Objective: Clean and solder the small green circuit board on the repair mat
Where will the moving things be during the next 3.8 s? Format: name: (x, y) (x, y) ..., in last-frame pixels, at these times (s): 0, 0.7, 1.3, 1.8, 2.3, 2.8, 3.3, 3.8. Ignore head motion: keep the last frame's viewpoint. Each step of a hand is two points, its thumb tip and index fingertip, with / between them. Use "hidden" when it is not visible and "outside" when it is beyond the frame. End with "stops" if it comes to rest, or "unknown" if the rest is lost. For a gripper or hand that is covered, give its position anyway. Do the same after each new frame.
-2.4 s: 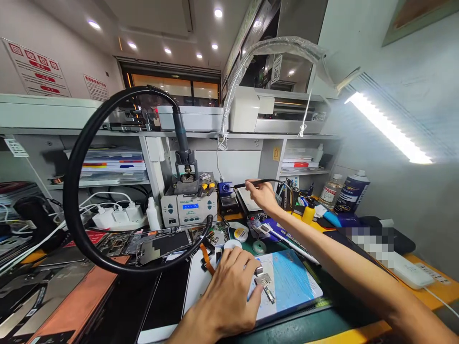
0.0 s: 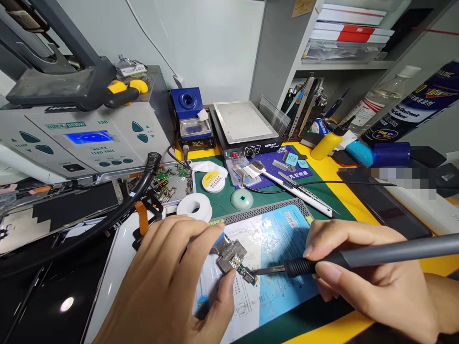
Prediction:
gray soldering iron: (348, 259) (338, 242) (339, 180) (325, 194) (347, 193) (348, 235) (361, 212) (374, 246)
small green circuit board: (245, 271) (246, 272) (252, 262) (246, 258) (248, 247) (262, 244) (275, 221) (268, 259)
metal clamp with blue end: (227, 252) (223, 262) (227, 264) (221, 265) (223, 259) (237, 257) (224, 247) hidden
left hand: (220, 266)/(222, 231) (216, 265)/(213, 247) (219, 273)/(218, 269) (208, 272)/(213, 268) (212, 269)/(219, 258) (226, 271)/(223, 251) (219, 258)/(212, 240) (258, 264)/(246, 270)
right hand: (311, 259)/(314, 265) (309, 246)/(312, 250) (296, 199)/(298, 207) (293, 213)/(291, 213) (295, 194)/(281, 188) (275, 233)/(270, 217) (296, 214)/(288, 193) (292, 241)/(279, 217)

